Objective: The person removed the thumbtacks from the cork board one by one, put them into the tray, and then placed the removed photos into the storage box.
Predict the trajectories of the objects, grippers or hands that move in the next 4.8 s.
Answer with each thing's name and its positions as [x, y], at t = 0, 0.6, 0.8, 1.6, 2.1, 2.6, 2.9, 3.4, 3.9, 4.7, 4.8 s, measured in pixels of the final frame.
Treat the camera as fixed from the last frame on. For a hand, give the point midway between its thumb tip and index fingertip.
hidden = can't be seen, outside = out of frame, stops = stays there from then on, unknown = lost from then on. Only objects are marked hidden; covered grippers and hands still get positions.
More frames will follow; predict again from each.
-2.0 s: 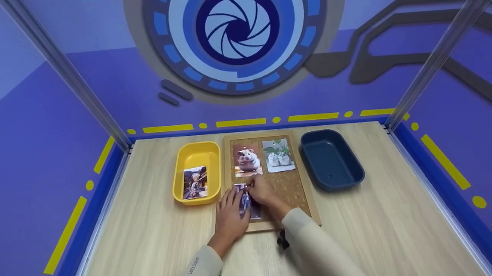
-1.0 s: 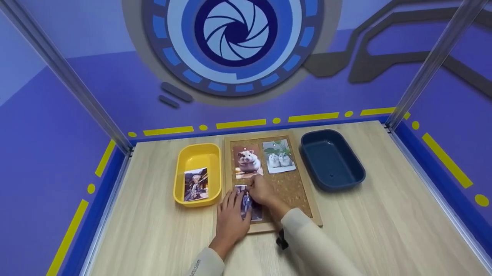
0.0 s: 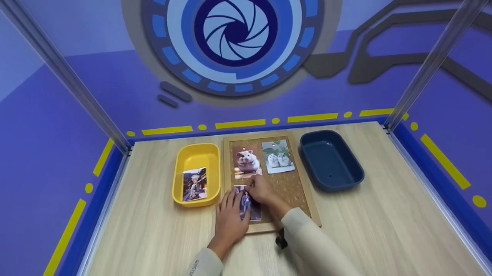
small silver thumbtack: hidden hidden hidden [246, 187] [247, 187] [249, 184] [253, 179] [257, 176] [261, 173] [273, 169] [274, 168]
right hand: [252, 191] [251, 191] [252, 191] [252, 190] [253, 190] [256, 188] [257, 183] [261, 178] [265, 176] [277, 171] [278, 171]

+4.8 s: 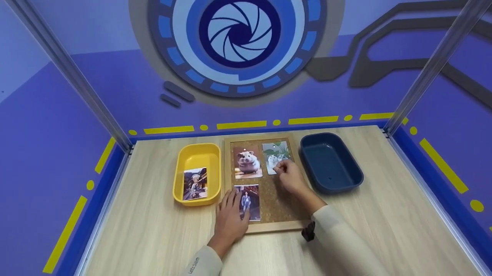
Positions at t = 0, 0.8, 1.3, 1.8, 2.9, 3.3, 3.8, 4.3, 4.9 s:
small silver thumbtack: [274, 169] [284, 165] [292, 163] [302, 164] [333, 167] [333, 169] [329, 177] stops
right hand: [278, 172] [289, 168] [296, 167] [307, 168] [336, 171] [337, 172] [334, 178] stops

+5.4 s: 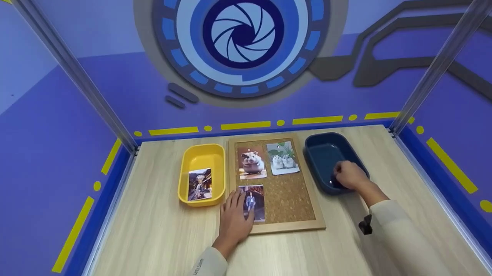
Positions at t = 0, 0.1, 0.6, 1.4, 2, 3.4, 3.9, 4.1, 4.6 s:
left hand: [252, 202] [252, 202] [252, 202] [252, 202] [252, 202] [252, 202] [252, 205] [251, 208] [215, 201]
right hand: [337, 176] [336, 175] [329, 170] [304, 180] [283, 195] [264, 205] stops

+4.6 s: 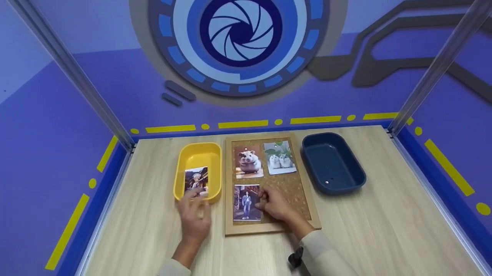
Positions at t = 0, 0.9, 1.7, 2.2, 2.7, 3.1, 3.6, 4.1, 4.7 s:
photo of a person in blue: [248, 202] [247, 202] [247, 201] [248, 200] [247, 198] [247, 198] [248, 197] [249, 192] [241, 183]
left hand: [211, 200] [187, 189] stops
right hand: [260, 204] [259, 198] [261, 199] [261, 196] [263, 197] [262, 198] [264, 196] [264, 191] [256, 181]

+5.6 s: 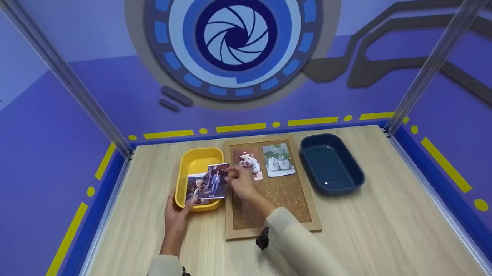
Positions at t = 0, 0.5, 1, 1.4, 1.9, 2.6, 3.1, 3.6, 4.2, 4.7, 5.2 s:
photo of a person in blue: [215, 181] [209, 185] stops
left hand: [188, 196] [188, 195] [188, 195] [188, 195] [187, 196] [188, 195] [188, 195] [192, 194] [244, 196] [262, 190] [270, 171]
right hand: [230, 179] [218, 181] [214, 186] [214, 185] [218, 182] [270, 176] [287, 177] [290, 177] [292, 175] [290, 178] [287, 178]

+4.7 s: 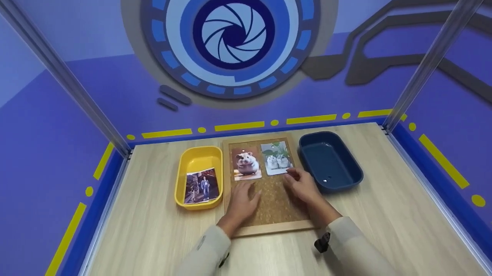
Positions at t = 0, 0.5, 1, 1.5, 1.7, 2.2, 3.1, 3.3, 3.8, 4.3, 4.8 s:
left hand: [261, 189] [269, 170] stops
right hand: [289, 176] [286, 176] [283, 173] [286, 167] [286, 167] [282, 163] [277, 158] [277, 156] [276, 154] stops

